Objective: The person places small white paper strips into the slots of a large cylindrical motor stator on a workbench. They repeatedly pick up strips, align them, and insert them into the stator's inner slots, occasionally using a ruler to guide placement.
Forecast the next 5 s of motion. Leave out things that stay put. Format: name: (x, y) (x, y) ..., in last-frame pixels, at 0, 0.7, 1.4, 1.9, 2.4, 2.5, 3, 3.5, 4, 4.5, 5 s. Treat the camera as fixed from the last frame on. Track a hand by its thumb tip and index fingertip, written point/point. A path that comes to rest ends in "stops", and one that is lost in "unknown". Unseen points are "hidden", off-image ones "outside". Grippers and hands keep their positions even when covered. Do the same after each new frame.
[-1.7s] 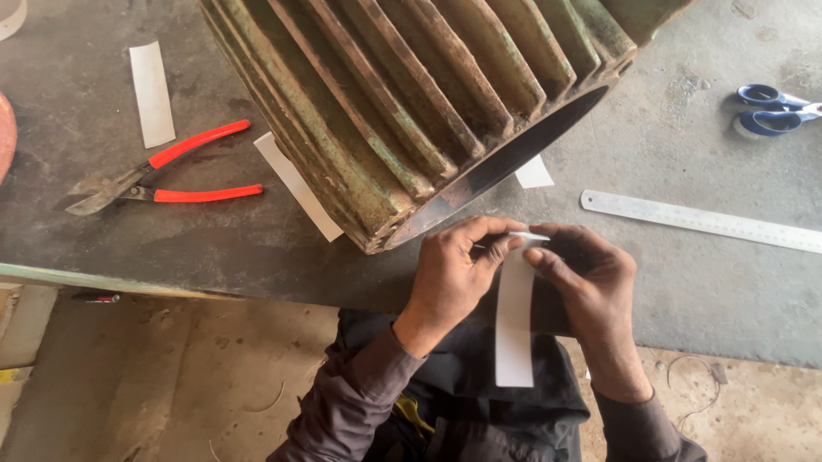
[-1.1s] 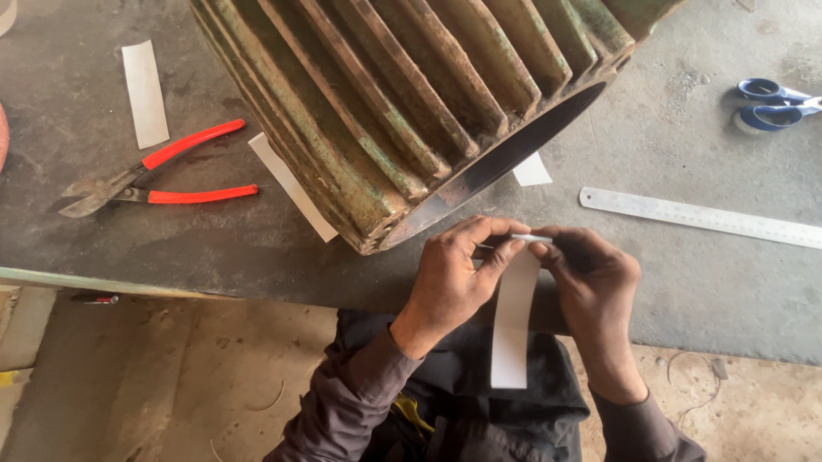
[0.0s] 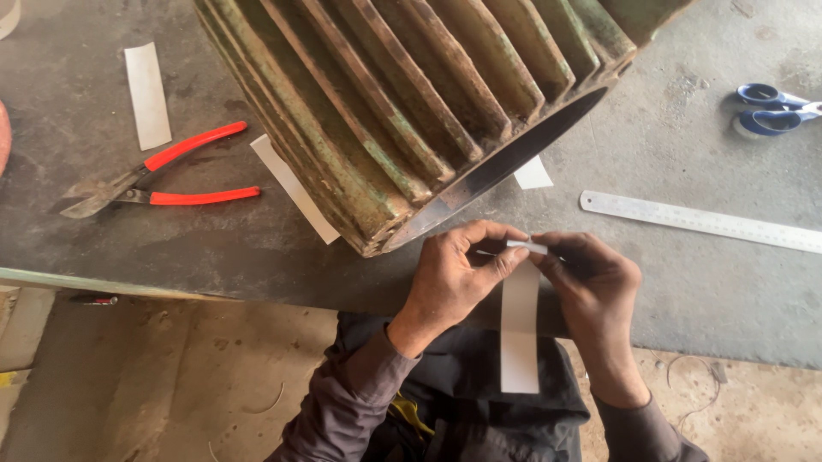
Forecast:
white paper strip: (519, 317) (509, 316) (507, 317) (500, 315) (508, 317) (509, 318) (500, 317) (497, 317) (502, 321) (589, 342) (541, 293)
left hand: (524, 252)/(524, 239) (524, 250)/(523, 240) (523, 252)/(521, 243) (517, 246)/(514, 242) (524, 255)/(521, 243) (521, 251)/(520, 243) (524, 253)/(521, 244) (524, 255)/(522, 247) (514, 258)/(515, 254) (488, 378)/(481, 359) (563, 221)/(559, 202)
right hand: (539, 256)/(541, 240) (538, 254)/(542, 241) (535, 255)/(539, 245) (529, 256)/(533, 244) (546, 254)/(546, 247) (545, 255)/(545, 247) (543, 257)/(542, 251) (542, 260)/(542, 254) (538, 265)/(540, 251) (660, 351)/(655, 335) (569, 232)/(573, 220)

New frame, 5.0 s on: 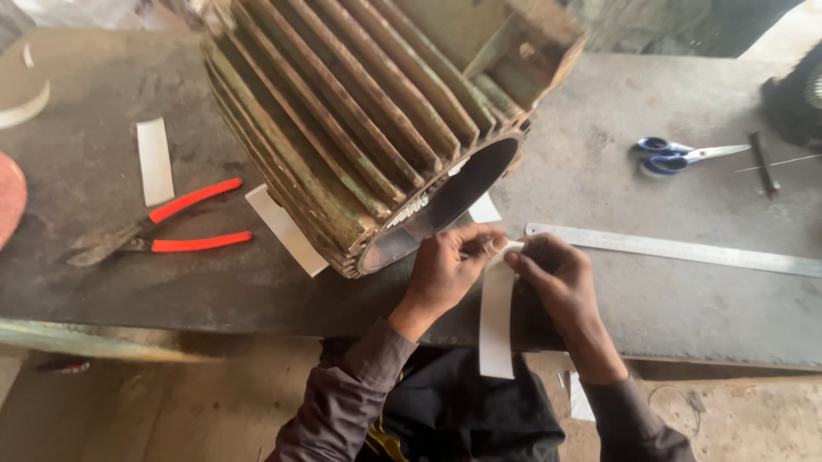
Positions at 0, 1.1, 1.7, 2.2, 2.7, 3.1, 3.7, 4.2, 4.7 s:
white paper strip: (496, 308) (484, 331) (481, 329) (478, 320) (488, 328) (476, 322) (490, 323) (484, 323) (477, 322)
thin metal wire: hidden (500, 263) (497, 265) (480, 256) (497, 260) stops
left hand: (504, 243)/(501, 230) (492, 249)/(488, 249) (489, 257)/(489, 244) (474, 263)/(474, 250) (487, 258)/(488, 250) (480, 260)/(481, 247) stops
right hand: (513, 255)/(517, 246) (501, 274)/(503, 266) (495, 273)/(497, 259) (485, 266)/(487, 253) (498, 265)/(497, 260) stops

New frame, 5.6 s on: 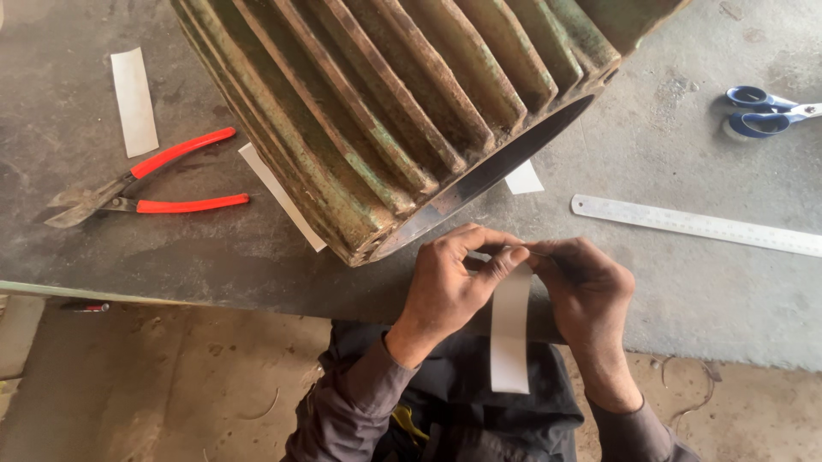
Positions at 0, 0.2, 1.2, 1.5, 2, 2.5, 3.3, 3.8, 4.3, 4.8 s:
white paper strip: (510, 321) (522, 326) (510, 318) (508, 319) (511, 323) (542, 324) (483, 304) (477, 306) (506, 326) (491, 319)
left hand: (522, 255)/(517, 246) (519, 248)/(515, 241) (521, 250)/(521, 232) (529, 258)/(521, 238) (525, 251)/(522, 243) (525, 257)/(525, 248) (507, 253)/(514, 238) (463, 245)/(464, 234) (505, 259)/(509, 244) (503, 251)/(504, 235)
right hand: (533, 257)/(536, 248) (532, 258)/(535, 249) (534, 255)/(538, 239) (540, 255)/(543, 240) (535, 257)/(538, 248) (540, 257)/(548, 254) (528, 262)/(534, 254) (504, 257)/(511, 249) (530, 260)/(528, 244) (518, 257)/(521, 241)

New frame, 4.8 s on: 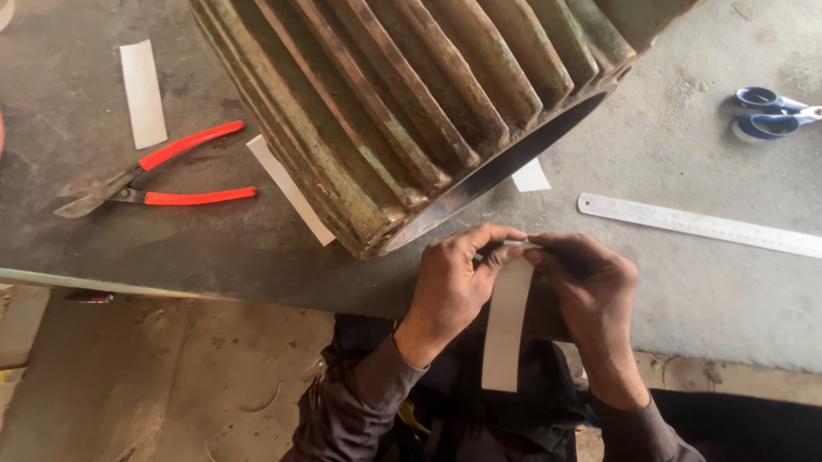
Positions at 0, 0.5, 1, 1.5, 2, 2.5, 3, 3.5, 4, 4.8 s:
white paper strip: (505, 318) (506, 321) (508, 320) (502, 317) (504, 319) (507, 320) (501, 320) (513, 319) (231, 190) (261, 157)
white paper strip: (529, 176) (529, 176) (529, 176) (529, 176) (529, 176) (529, 176) (529, 176) (529, 176) (519, 171) (570, 322)
left hand: (519, 249)/(520, 233) (516, 249)/(515, 236) (520, 249)/(517, 239) (515, 245)/(511, 239) (518, 249)/(514, 240) (519, 252)/(516, 246) (515, 250)/(513, 246) (507, 263)/(512, 257) (172, 159)/(111, 134) (572, 371)/(560, 318)
right hand: (533, 256)/(537, 239) (533, 257)/(537, 242) (536, 254)/(538, 243) (535, 256)/(537, 241) (535, 257)/(534, 247) (532, 260)/(532, 249) (532, 259)/(532, 253) (551, 259)/(537, 250) (526, 190)/(529, 178) (652, 394)/(675, 399)

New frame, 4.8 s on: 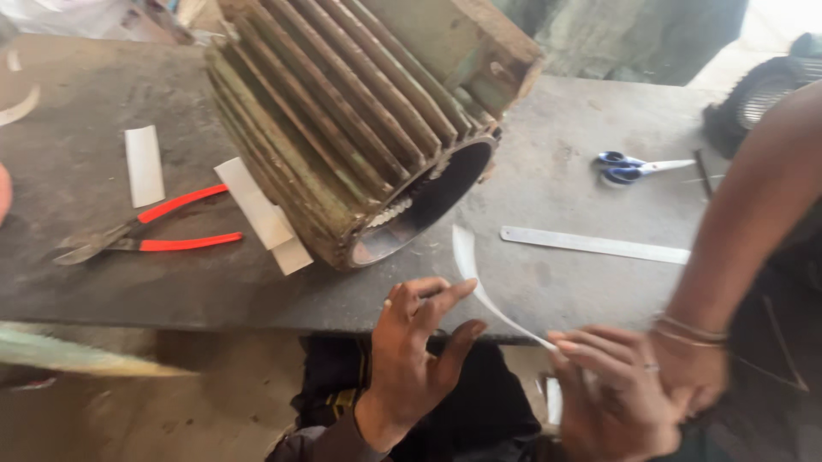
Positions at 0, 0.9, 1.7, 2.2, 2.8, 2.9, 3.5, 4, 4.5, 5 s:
white paper strip: (489, 303) (470, 313) (472, 312) (470, 313) (471, 314) (471, 314) (468, 314) (469, 314) (462, 326) (459, 318)
thin metal wire: hidden (470, 256) (466, 267) (471, 263) (469, 263) (469, 263) (469, 264) (469, 264) (451, 264) (452, 269)
left hand: (488, 326)/(474, 285) (464, 252)/(466, 252) (466, 267)/(466, 253) (460, 264)/(465, 251) (467, 264)/(464, 256) (466, 263)/(464, 257) (465, 262)/(462, 260) (464, 261)/(462, 257) (450, 267)/(444, 260) (453, 269)/(453, 266)
right hand: (548, 343)/(559, 339) (481, 268)/(480, 258) (479, 277)/(479, 262) (482, 271)/(482, 259) (481, 269)/(481, 261) (480, 268)/(480, 260) (480, 272)/(478, 265) (482, 273)/(478, 265) (463, 273)/(463, 261) (472, 272)/(468, 266)

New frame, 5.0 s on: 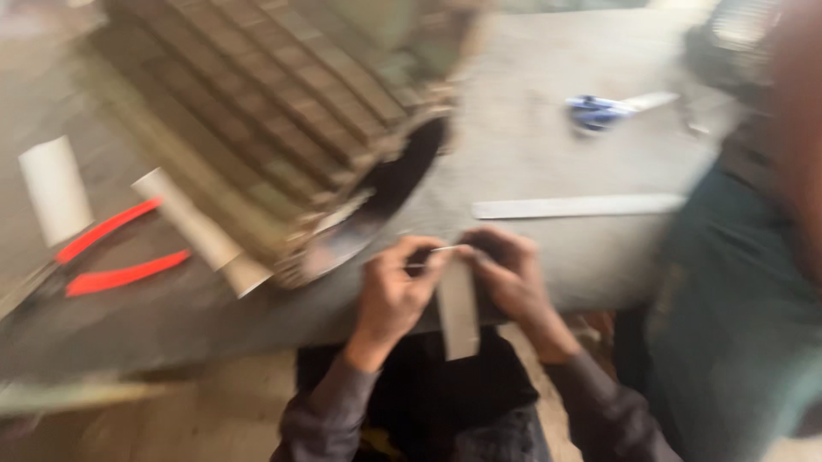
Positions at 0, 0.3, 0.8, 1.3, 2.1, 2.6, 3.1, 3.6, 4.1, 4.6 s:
white paper strip: (457, 303) (462, 299) (459, 302) (450, 258) (455, 290) (452, 303) (457, 295) (451, 281) (462, 269) (461, 264)
thin metal wire: (443, 250) (450, 248) (442, 252) hidden hidden hidden (463, 238) (482, 236) hidden hidden
left hand: (445, 252)/(444, 248) (443, 253)/(448, 247) (444, 249)/(446, 243) (424, 285)/(414, 271) (453, 227)/(449, 208) (449, 237)/(442, 228) (447, 241)/(444, 228) (451, 244)/(447, 239) (471, 261)/(466, 256) (461, 261)/(463, 260)
right hand: (464, 250)/(460, 243) (470, 247)/(463, 244) (467, 248)/(461, 238) (513, 221)/(511, 208) (455, 227)/(456, 208) (460, 241)/(462, 232) (457, 247)/(454, 231) (466, 236)/(472, 241) (480, 227)/(486, 226) (486, 226)/(489, 229)

